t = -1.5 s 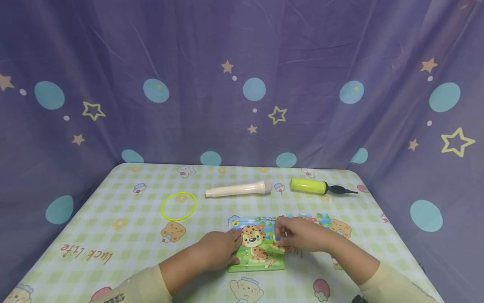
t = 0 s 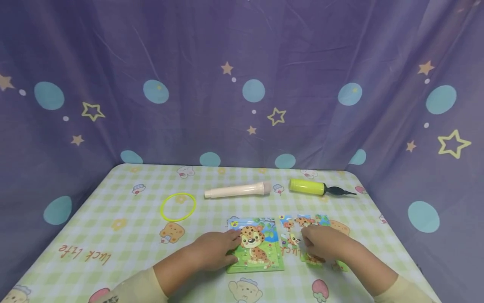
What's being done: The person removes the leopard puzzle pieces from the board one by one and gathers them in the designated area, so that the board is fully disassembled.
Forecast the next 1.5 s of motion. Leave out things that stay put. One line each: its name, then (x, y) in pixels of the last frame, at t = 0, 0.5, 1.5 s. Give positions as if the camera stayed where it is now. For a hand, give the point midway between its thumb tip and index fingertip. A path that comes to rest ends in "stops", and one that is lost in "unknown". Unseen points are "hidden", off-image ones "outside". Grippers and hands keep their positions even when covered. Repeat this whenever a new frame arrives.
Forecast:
right hand: (302, 249) (254, 245) (235, 250)

